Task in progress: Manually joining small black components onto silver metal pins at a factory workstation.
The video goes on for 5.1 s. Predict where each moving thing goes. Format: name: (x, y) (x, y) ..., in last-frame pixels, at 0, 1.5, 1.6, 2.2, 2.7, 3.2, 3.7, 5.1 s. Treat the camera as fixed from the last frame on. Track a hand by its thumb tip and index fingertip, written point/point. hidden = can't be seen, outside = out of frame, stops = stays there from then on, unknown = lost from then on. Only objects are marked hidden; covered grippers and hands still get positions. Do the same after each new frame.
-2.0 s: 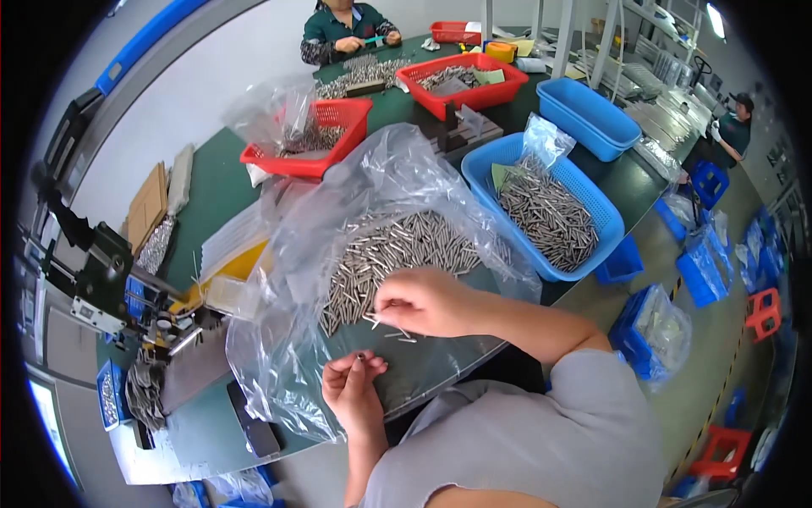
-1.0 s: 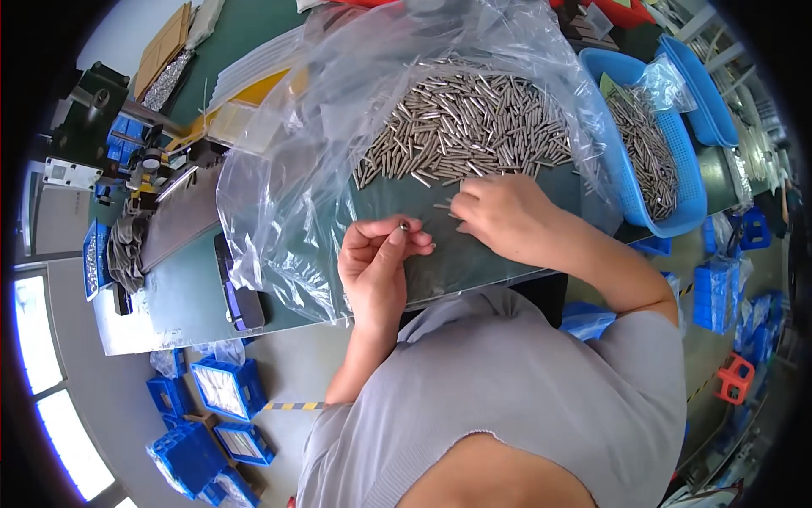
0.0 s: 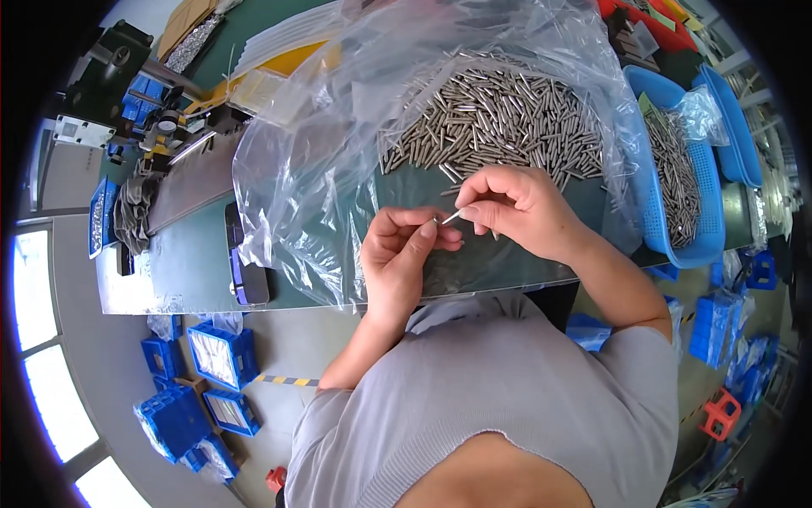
silver metal pin: hidden (449, 198) (449, 198) (441, 212) (436, 217) hidden hidden hidden
right hand: (469, 212)/(465, 207) (457, 200)/(459, 193) (458, 195)/(460, 190) (455, 203)/(457, 199) (446, 216)/(450, 213) (480, 192)/(479, 181) (471, 193)/(477, 187) (502, 124)/(487, 143)

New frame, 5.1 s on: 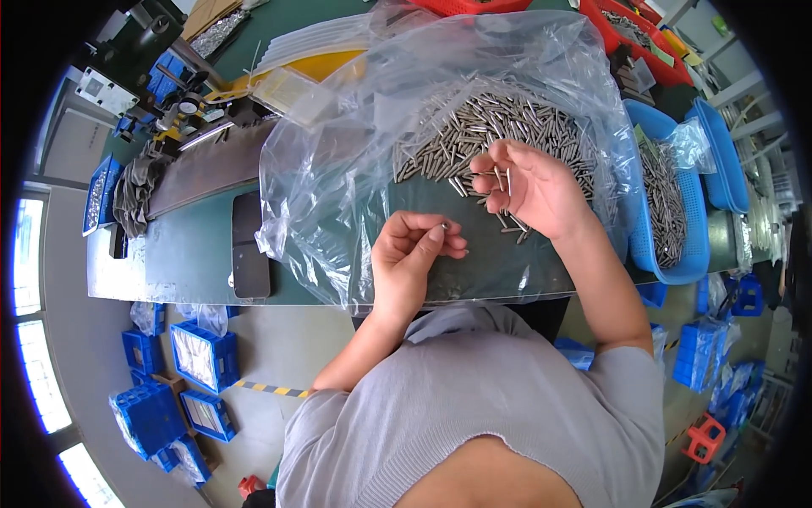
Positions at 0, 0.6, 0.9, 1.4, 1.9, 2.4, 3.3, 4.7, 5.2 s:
left hand: (437, 227)/(439, 223) (435, 228)/(439, 224) (433, 226)/(436, 221) (435, 224)/(438, 218) (421, 234)/(424, 227) (431, 229)/(433, 221) unknown
right hand: (512, 144)/(497, 160) (454, 200)/(461, 193) (467, 199)/(466, 200) (452, 216)/(457, 218) (663, 169)/(668, 168) (520, 210)/(522, 197) (468, 202)/(468, 196) (455, 220)/(452, 215) (455, 225)/(459, 218)

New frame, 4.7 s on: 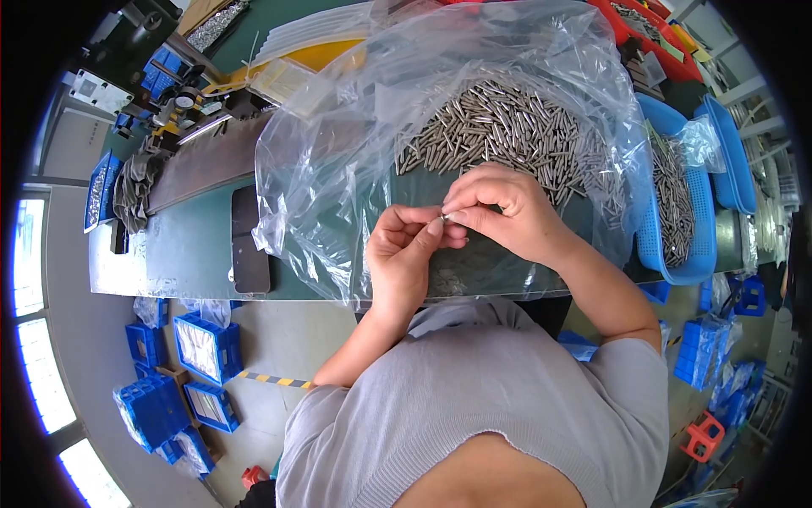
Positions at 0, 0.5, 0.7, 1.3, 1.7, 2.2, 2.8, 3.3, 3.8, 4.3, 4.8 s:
silver metal pin: hidden hidden hidden hidden hidden hidden hidden (462, 184) (458, 202) (449, 216) hidden
right hand: (457, 214)/(454, 209) (458, 220)/(462, 212) (458, 220)/(463, 215) (528, 143)/(516, 148) (482, 205)/(486, 194) (467, 205)/(470, 202) (458, 216)/(461, 212) (474, 186)/(466, 175) (474, 192)/(468, 189) (455, 217)/(455, 213) (498, 168)/(492, 172)

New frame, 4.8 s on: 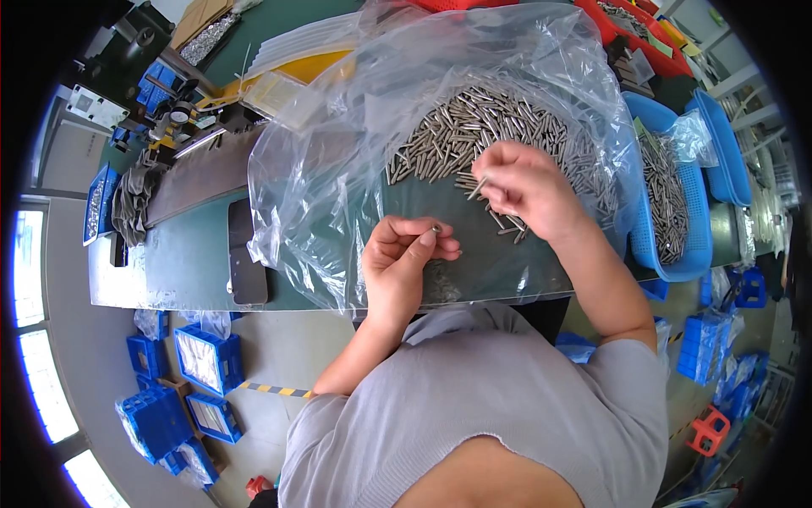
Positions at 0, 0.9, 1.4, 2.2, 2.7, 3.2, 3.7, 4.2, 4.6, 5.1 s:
silver metal pin: hidden (449, 202) (443, 208) (435, 223) hidden hidden hidden hidden hidden hidden
silver metal pin: hidden hidden hidden hidden (458, 204) (453, 212) (442, 229) hidden hidden hidden
silver metal pin: hidden hidden hidden hidden (453, 187) (453, 187) (453, 187) (453, 187) (453, 188) (450, 219)
right hand: (487, 174)/(482, 178) (469, 207)/(466, 193) (453, 200)/(451, 197) (444, 225)/(445, 222) (477, 197)/(477, 192) (469, 203)/(474, 201) (449, 229)/(460, 222) (500, 149)/(490, 160) (473, 195)/(468, 183) (467, 204)/(471, 204)

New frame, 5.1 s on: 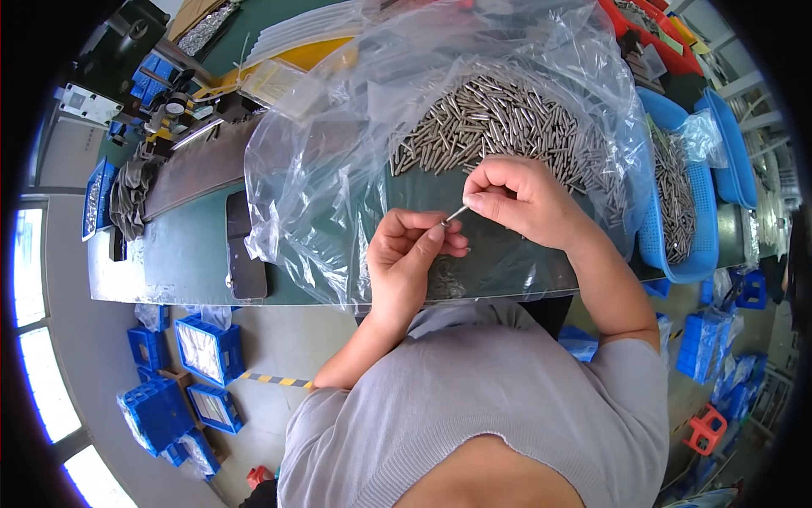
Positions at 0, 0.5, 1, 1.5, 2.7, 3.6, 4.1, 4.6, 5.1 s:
silver metal pin: hidden hidden hidden (464, 201) (448, 217) hidden hidden hidden hidden
right hand: (474, 198)/(478, 198) (456, 219)/(458, 215) (507, 158)/(498, 170) (472, 201)/(477, 193) (460, 218)/(461, 215) (689, 163)/(690, 155) (520, 230)/(518, 216) (486, 206)/(485, 193) (461, 204)/(470, 201)

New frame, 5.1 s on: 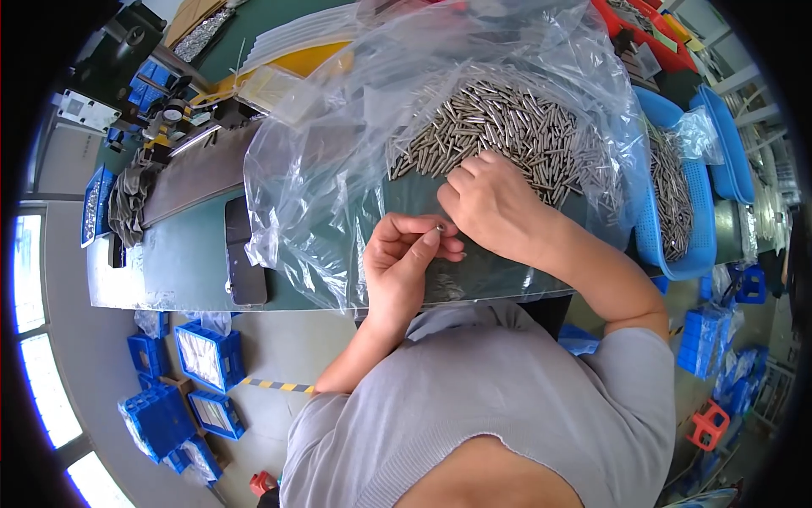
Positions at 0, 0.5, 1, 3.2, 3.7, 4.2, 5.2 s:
silver metal pin: hidden (447, 198) (457, 233) hidden hidden hidden hidden
right hand: (458, 207)/(467, 204) (471, 206)/(465, 199) (470, 230)/(463, 223) (455, 206)/(455, 201) (447, 219)/(450, 217) (496, 163)/(489, 166) (456, 220)/(459, 215)

